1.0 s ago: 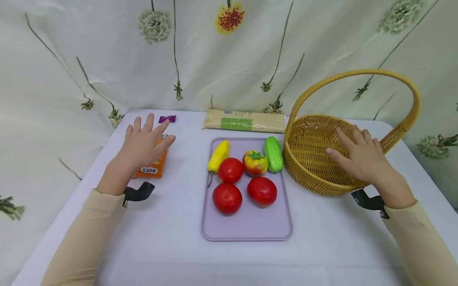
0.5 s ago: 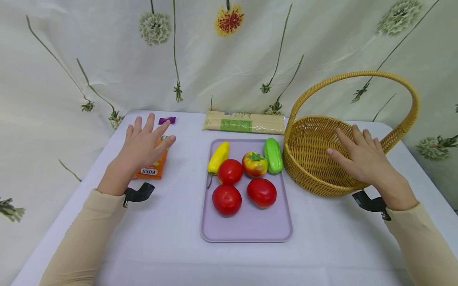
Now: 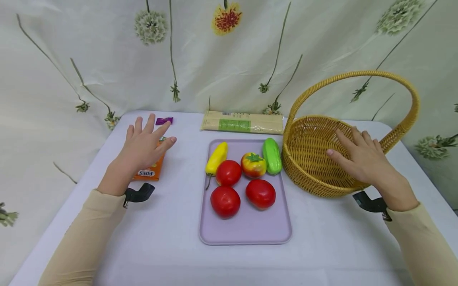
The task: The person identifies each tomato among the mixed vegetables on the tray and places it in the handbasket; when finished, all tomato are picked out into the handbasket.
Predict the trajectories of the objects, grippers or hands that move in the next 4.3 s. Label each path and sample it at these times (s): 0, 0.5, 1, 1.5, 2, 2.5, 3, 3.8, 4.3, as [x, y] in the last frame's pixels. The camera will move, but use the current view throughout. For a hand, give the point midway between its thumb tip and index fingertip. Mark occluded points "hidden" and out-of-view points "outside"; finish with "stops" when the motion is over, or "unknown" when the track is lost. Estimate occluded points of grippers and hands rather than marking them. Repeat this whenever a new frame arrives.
left hand: [165, 131] [166, 132] [173, 138] [192, 163] [198, 177] [198, 180] [199, 179] [201, 182] [201, 182]
right hand: [322, 139] [322, 140] [319, 143] [310, 148] [292, 159] [260, 177] [249, 190] stops

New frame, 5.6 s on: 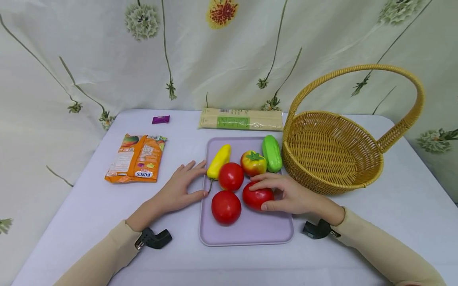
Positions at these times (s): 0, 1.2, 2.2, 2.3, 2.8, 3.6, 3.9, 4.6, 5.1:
red tomato: [258, 195] [293, 158] [307, 142] [308, 142] [309, 146] [306, 147] stops
right hand: [246, 199] [284, 157] [297, 135] [297, 136] [297, 142] stops

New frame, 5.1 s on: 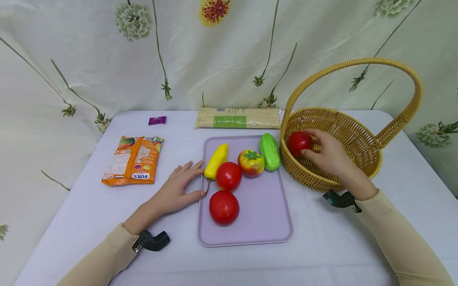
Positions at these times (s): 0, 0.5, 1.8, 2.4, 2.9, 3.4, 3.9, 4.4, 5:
right hand: [294, 141] [295, 140] [298, 135] [274, 148] [244, 158] [242, 164] stops

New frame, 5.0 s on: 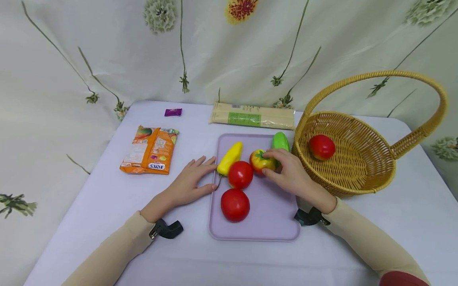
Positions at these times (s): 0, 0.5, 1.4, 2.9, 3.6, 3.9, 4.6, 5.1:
yellow-red tomato with green stem: [263, 162] [263, 162] [263, 166] [264, 173] [289, 156] [312, 152] [348, 147] [353, 146]
right hand: [254, 164] [254, 165] [251, 167] [249, 175] [276, 158] [298, 153] [337, 142] [341, 140]

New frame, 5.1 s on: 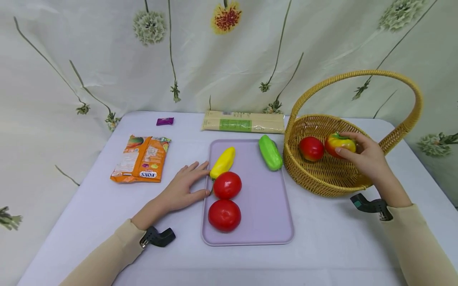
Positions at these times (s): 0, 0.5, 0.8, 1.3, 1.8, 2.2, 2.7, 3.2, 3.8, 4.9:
right hand: [329, 140] [328, 143] [326, 146] [328, 147] [327, 152] [328, 151] [329, 151] [331, 146] [332, 143] [251, 159]

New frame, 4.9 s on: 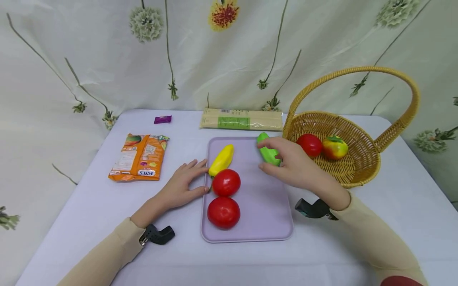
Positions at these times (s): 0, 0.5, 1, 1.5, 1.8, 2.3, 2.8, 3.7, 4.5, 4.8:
red tomato with yellow top: [226, 183] [226, 183] [226, 183] [227, 183] [228, 183] [232, 184] [237, 175] [238, 178] stops
right hand: [249, 157] [217, 170] [210, 177] [213, 179] [216, 178] [222, 184] [226, 178] [224, 173] [226, 181] [225, 181]

